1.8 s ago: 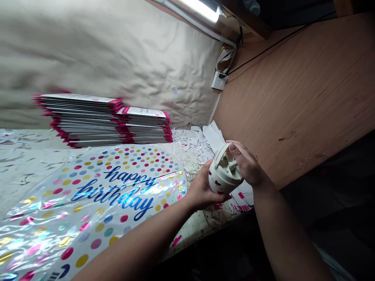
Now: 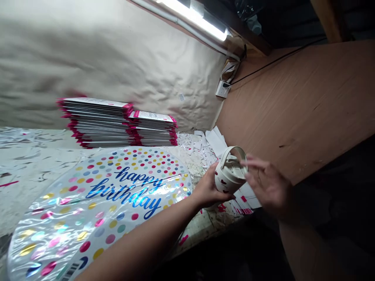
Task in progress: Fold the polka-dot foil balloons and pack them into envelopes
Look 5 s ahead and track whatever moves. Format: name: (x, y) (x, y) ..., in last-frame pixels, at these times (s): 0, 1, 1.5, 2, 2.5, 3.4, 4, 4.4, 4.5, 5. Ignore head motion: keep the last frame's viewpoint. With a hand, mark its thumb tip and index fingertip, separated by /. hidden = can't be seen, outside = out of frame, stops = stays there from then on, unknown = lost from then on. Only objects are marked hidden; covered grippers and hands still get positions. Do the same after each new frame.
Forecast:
white tumbler with heart pattern: (230, 172) (201, 126) stops
polka-dot happy birthday foil balloon: (120, 194) (120, 194) (120, 194) (120, 194) (120, 194) (133, 207) (133, 203) (132, 202) stops
left hand: (234, 201)/(224, 161) (166, 181)/(162, 170) (165, 180)/(162, 170) (166, 180)/(162, 170) (156, 185)/(159, 168) outside outside (119, 253)/(114, 262) (120, 249)/(122, 253) outside/(24, 216)
right hand: (244, 176)/(244, 158) (209, 101)/(205, 101) (196, 103)/(195, 103) (200, 99)/(201, 97) (175, 229)/(160, 223) (180, 243)/(168, 240) (179, 245)/(164, 238) (130, 265)/(131, 253) (130, 255)/(134, 259) (145, 253)/(132, 251)

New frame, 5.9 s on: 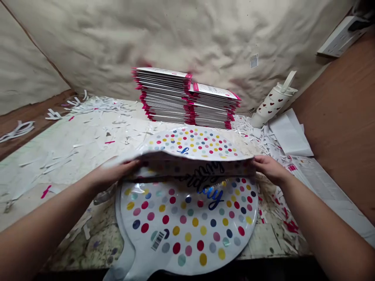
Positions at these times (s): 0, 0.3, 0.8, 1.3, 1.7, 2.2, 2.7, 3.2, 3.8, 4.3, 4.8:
polka-dot happy birthday foil balloon: (195, 158) (191, 153) (190, 152) (187, 153) (186, 151) (170, 153) (168, 149) (238, 122) (191, 220) (192, 222) (193, 211)
left hand: (143, 164)/(142, 169) (149, 158)/(142, 164) (172, 190)/(171, 169) (179, 187)/(177, 169) (205, 197)/(199, 172) (176, 216)/(179, 205) (133, 178)/(137, 179) (147, 193)/(145, 170) (214, 213)/(218, 184) (215, 215)/(214, 180) (224, 203)/(231, 187)
right hand: (248, 166)/(245, 168) (236, 153)/(240, 157) (232, 151)/(235, 145) (250, 180)/(258, 170) (231, 162)/(241, 153) (143, 194)/(125, 176) (147, 175)/(147, 171) (261, 155)/(252, 144) (241, 241)/(223, 223) (236, 181)/(230, 174) (246, 273)/(238, 232)

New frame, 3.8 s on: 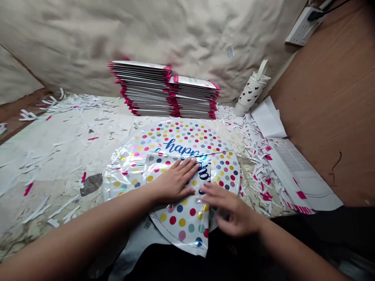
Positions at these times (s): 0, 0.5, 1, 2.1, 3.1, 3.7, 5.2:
polka-dot happy birthday foil balloon: (182, 205) (183, 205) (185, 199) (172, 179) (185, 185) (200, 209) (198, 175)
left hand: (197, 191)/(201, 167) (198, 192)/(197, 164) (205, 182)/(212, 168) (144, 167)/(153, 153) (176, 201)/(179, 185) (180, 214)/(195, 205) (198, 187)/(193, 160)
right hand: (218, 209)/(202, 196) (216, 162)/(212, 158) (224, 234)/(215, 202) (202, 161)/(205, 169) (201, 209)/(192, 205) (214, 221)/(203, 218) (208, 172)/(211, 158)

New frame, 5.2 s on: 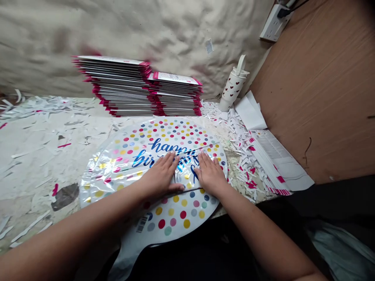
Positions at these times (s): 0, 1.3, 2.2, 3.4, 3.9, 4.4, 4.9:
polka-dot happy birthday foil balloon: (186, 173) (178, 208) (214, 164) (204, 176) (203, 182) (203, 177) (194, 168)
white and pink printed envelope: (280, 160) (169, 174) (171, 213) (166, 216) stops
left hand: (187, 185)/(181, 159) (160, 211)/(166, 204) (189, 190)/(193, 185) (192, 189)/(193, 192) (194, 193)/(194, 195) (197, 188)/(197, 192) (195, 189)/(196, 193)
right hand: (196, 169)/(199, 155) (189, 198)/(177, 190) (220, 164)/(220, 162) (197, 171)/(201, 173) (196, 176)/(202, 175) (202, 180)/(208, 175) (198, 181)/(204, 178)

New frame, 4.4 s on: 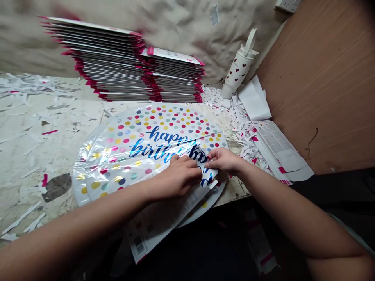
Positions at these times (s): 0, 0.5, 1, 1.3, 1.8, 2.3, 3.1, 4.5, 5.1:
polka-dot happy birthday foil balloon: (203, 168) (194, 159) hidden hidden hidden hidden hidden hidden hidden
white and pink printed envelope: (167, 209) (166, 207) (169, 190) (195, 141) (175, 174) (188, 200) (186, 188) (177, 172) (177, 160)
left hand: (197, 180)/(197, 183) (195, 180)/(196, 184) (181, 172)/(184, 172) unknown
right hand: (202, 172)/(208, 166) (198, 173)/(204, 169) (200, 163)/(196, 147) (208, 156)/(206, 144) (200, 154)/(197, 142) (178, 176)/(171, 178) (210, 149)/(206, 148) (200, 207)/(190, 196) (194, 188)/(178, 181)

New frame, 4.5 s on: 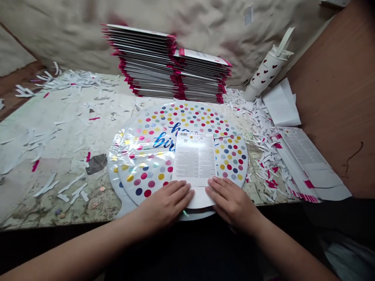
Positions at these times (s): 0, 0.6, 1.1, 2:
white and pink printed envelope: (195, 166) (196, 154) (192, 154) (215, 133)
left hand: (183, 206)/(198, 197) (182, 177)/(187, 175) (182, 171)/(184, 174) (189, 159)/(198, 163)
right hand: (214, 203)/(206, 191) (209, 184)/(195, 175) (206, 187)/(196, 178) (233, 141)/(227, 137)

